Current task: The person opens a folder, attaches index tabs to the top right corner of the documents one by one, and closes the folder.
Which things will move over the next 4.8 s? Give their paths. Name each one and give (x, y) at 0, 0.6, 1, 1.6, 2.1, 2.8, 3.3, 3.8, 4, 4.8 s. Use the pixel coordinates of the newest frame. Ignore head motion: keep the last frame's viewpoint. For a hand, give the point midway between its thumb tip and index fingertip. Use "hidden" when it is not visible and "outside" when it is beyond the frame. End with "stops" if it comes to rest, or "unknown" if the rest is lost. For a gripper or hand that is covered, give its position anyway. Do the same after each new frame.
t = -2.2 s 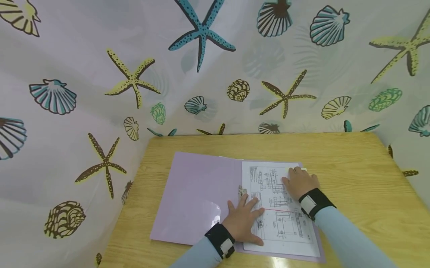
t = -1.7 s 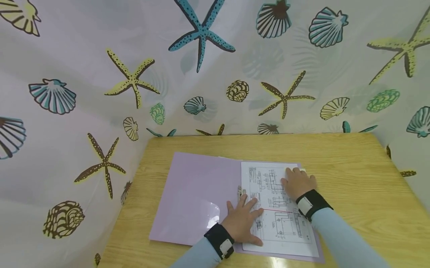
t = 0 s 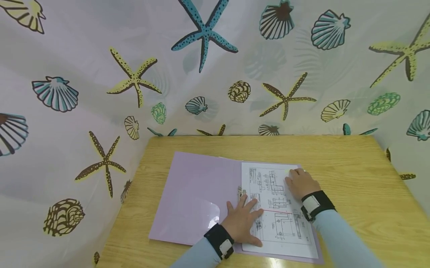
right hand: (286, 172) (282, 172) (282, 175) (288, 184) (295, 217) (294, 214) (294, 215) (293, 215) (291, 214) (299, 208)

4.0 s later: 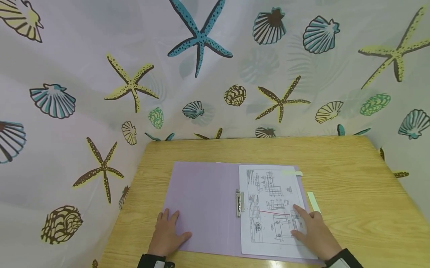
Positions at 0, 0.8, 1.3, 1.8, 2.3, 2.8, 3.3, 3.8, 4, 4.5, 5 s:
white technical drawing sheet: (273, 210) (275, 207) (275, 206) (273, 201) (265, 201) (231, 199) (224, 206) stops
right hand: (289, 215) (296, 208) (301, 205) (299, 202) (271, 201) (245, 209) (240, 220) stops

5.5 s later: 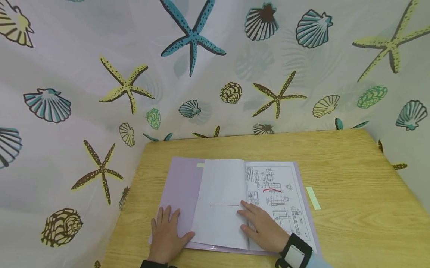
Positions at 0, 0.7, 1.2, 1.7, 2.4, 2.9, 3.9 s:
pale yellow index tab pad: (313, 198) (313, 195) (312, 195) (311, 195) (310, 195) (313, 188) (250, 231)
left hand: (190, 217) (197, 214) (198, 214) (197, 214) (197, 214) (198, 213) (247, 226)
right hand: (240, 214) (308, 195) (313, 201) (313, 202) (313, 200) (312, 192) (258, 229)

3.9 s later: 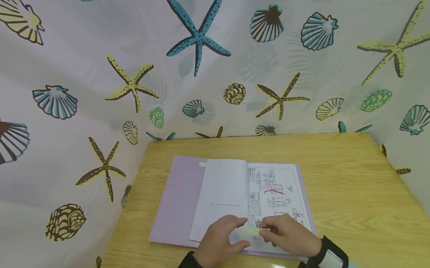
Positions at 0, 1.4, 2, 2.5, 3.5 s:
pale yellow index tab pad: (251, 232) (252, 221) (252, 219) (252, 216) (264, 215)
left hand: (248, 226) (248, 217) (251, 215) (248, 214) (255, 215)
right hand: (259, 229) (263, 216) (263, 213) (262, 208) (254, 213)

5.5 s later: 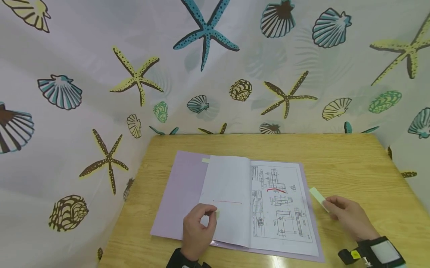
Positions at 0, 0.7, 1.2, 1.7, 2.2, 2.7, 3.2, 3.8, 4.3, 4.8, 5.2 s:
pale yellow index tab: (217, 214) (221, 209) (221, 209) (222, 210) (225, 210) (254, 218) (261, 222) (259, 223) (261, 227) (264, 226) (268, 223)
left hand: (216, 207) (218, 208) (219, 208) (219, 209) (223, 210) (248, 216) (256, 219) (259, 218) (258, 223) (259, 223) (261, 219)
right hand: (318, 197) (321, 204) (320, 206) (319, 206) (312, 201) (269, 213) (264, 216) (269, 217) (271, 221) unknown

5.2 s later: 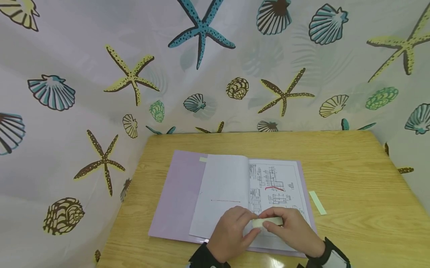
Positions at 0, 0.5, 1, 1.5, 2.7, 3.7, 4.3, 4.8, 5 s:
pale yellow index tab: (266, 222) (288, 187) (296, 170) (291, 169) (291, 166) stops
left hand: (259, 218) (264, 218) (265, 225) stops
right hand: (261, 215) (287, 182) (292, 167) (288, 165) stops

